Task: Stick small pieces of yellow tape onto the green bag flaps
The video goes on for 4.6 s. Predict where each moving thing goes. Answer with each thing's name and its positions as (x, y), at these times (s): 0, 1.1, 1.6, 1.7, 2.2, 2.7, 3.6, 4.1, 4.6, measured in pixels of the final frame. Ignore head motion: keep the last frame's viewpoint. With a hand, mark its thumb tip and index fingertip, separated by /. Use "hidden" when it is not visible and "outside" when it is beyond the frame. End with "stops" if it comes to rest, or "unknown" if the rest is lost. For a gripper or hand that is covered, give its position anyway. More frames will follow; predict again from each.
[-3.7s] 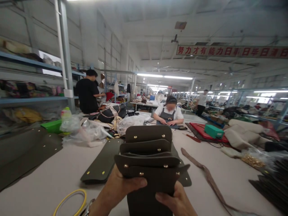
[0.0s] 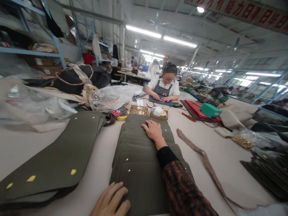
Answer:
stack of olive green bag flaps: (146, 165) (151, 180) (151, 180) (151, 180) (151, 180) (149, 197) (152, 198) stops
right hand: (143, 125)/(146, 121) (137, 150)/(139, 141) unknown

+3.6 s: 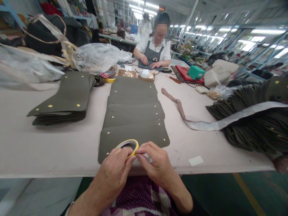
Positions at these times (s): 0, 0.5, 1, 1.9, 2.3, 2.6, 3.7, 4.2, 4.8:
yellow tape roll: (126, 149) (130, 143) (145, 136) (142, 136) (142, 136) (142, 135) (141, 140) (145, 134) (144, 135)
left hand: (133, 159)/(135, 158) (139, 155)/(144, 149) (156, 147)/(158, 148) (149, 149)/(151, 149) (148, 149)/(150, 149) (148, 147)/(150, 148) (150, 149)/(152, 149) (154, 144)/(155, 147) (152, 147)/(154, 148)
right hand: (140, 156)/(134, 156) (148, 154)/(144, 155) (164, 138)/(164, 141) (165, 138)/(164, 136) (166, 141)/(163, 143) (164, 138)/(163, 139) (159, 149)/(154, 152) (165, 131)/(165, 134) (163, 132)/(163, 135)

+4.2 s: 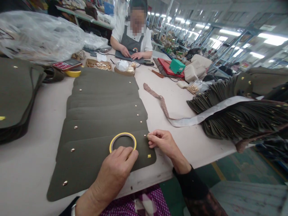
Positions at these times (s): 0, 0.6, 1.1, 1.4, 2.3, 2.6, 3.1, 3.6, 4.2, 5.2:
yellow tape roll: (123, 145) (123, 144) (123, 144) (123, 144) (122, 144) (118, 149) (118, 150) (121, 144) (119, 143) (111, 146)
left hand: (134, 157)/(136, 158) (132, 158)/(135, 158) (133, 157)/(134, 158) (133, 158)/(134, 159) (130, 157)/(134, 157) (127, 161)/(134, 153) (127, 163)/(132, 153) (132, 156)/(135, 158) (129, 154)/(132, 155) (121, 158)/(129, 153)
right hand: (147, 137)/(148, 139) (146, 136)/(146, 140) (146, 137)/(146, 139) (146, 136)/(144, 139) (146, 137)/(145, 138) (147, 147)/(143, 146) (138, 159)/(133, 164) (145, 141)/(146, 143) (144, 138)/(142, 141) (145, 143)/(143, 148)

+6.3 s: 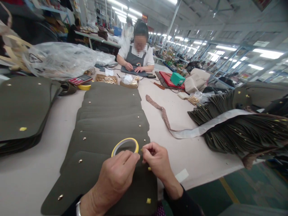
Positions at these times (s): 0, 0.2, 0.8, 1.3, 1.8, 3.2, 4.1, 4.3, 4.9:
yellow tape roll: (125, 149) (122, 146) (120, 148) (121, 145) (122, 146) (121, 144) (112, 141) (117, 144) (119, 148)
left hand: (134, 159)/(138, 161) (132, 155)/(135, 157) (130, 157)/(133, 157) (134, 150)/(134, 150) (132, 154)/(137, 144) (129, 157)/(132, 156) (126, 145)/(126, 148) (126, 150)/(132, 139) (129, 159)/(133, 142)
right hand: (143, 150)/(143, 153) (147, 141)/(147, 144) (146, 139)/(145, 132) (144, 140)/(142, 141) (144, 149)/(139, 146) (144, 143)/(141, 145) (142, 142)/(141, 144) (142, 147)/(139, 148) (137, 157)/(131, 160)

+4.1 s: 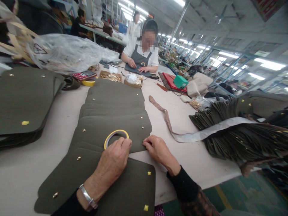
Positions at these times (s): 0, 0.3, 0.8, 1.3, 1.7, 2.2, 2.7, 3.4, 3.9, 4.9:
yellow tape roll: (117, 140) (122, 145) (125, 149) (129, 141) (125, 139) (123, 143) (124, 144) (127, 142) (133, 137) (122, 137)
left hand: (130, 146)/(130, 148) (131, 151)/(138, 140) (134, 160)/(139, 144) (138, 152)/(139, 155) (132, 151)/(135, 152) (130, 153)/(133, 155) (137, 150)/(135, 153) (135, 152)/(141, 140) (141, 148)/(143, 151) (130, 147)/(133, 148)
right hand: (146, 144)/(144, 145) (147, 149)/(143, 149) (142, 159)/(136, 161) (145, 144)/(145, 147) (146, 135)/(146, 138) (147, 135)/(147, 129) (144, 139)/(143, 142) (143, 150)/(138, 153) (147, 140)/(148, 143) (148, 137)/(148, 133)

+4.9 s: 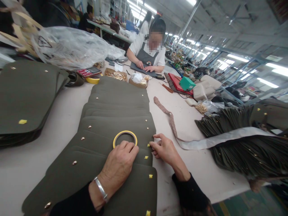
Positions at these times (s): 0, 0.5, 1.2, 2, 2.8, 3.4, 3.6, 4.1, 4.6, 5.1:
yellow tape roll: (125, 141) (125, 138) (132, 147) (130, 140) (128, 140) (131, 140) (134, 143) (134, 137) (131, 134) (130, 134)
left hand: (133, 153)/(136, 154) (138, 144)/(137, 145) (141, 156)/(147, 142) (137, 153)/(138, 155) (136, 152)/(137, 155) (140, 149)/(146, 144) (143, 152)/(149, 137) (146, 146)/(145, 150) (138, 145)/(139, 147) (138, 145)/(139, 148)
right hand: (152, 142)/(152, 138) (150, 145)/(147, 147) (148, 154)/(143, 156) (152, 137)/(151, 141) (151, 141)/(148, 142) (151, 149)/(148, 153) (151, 150)/(146, 146) (150, 146)/(148, 148) (151, 136)/(149, 138) (151, 135)/(151, 128)

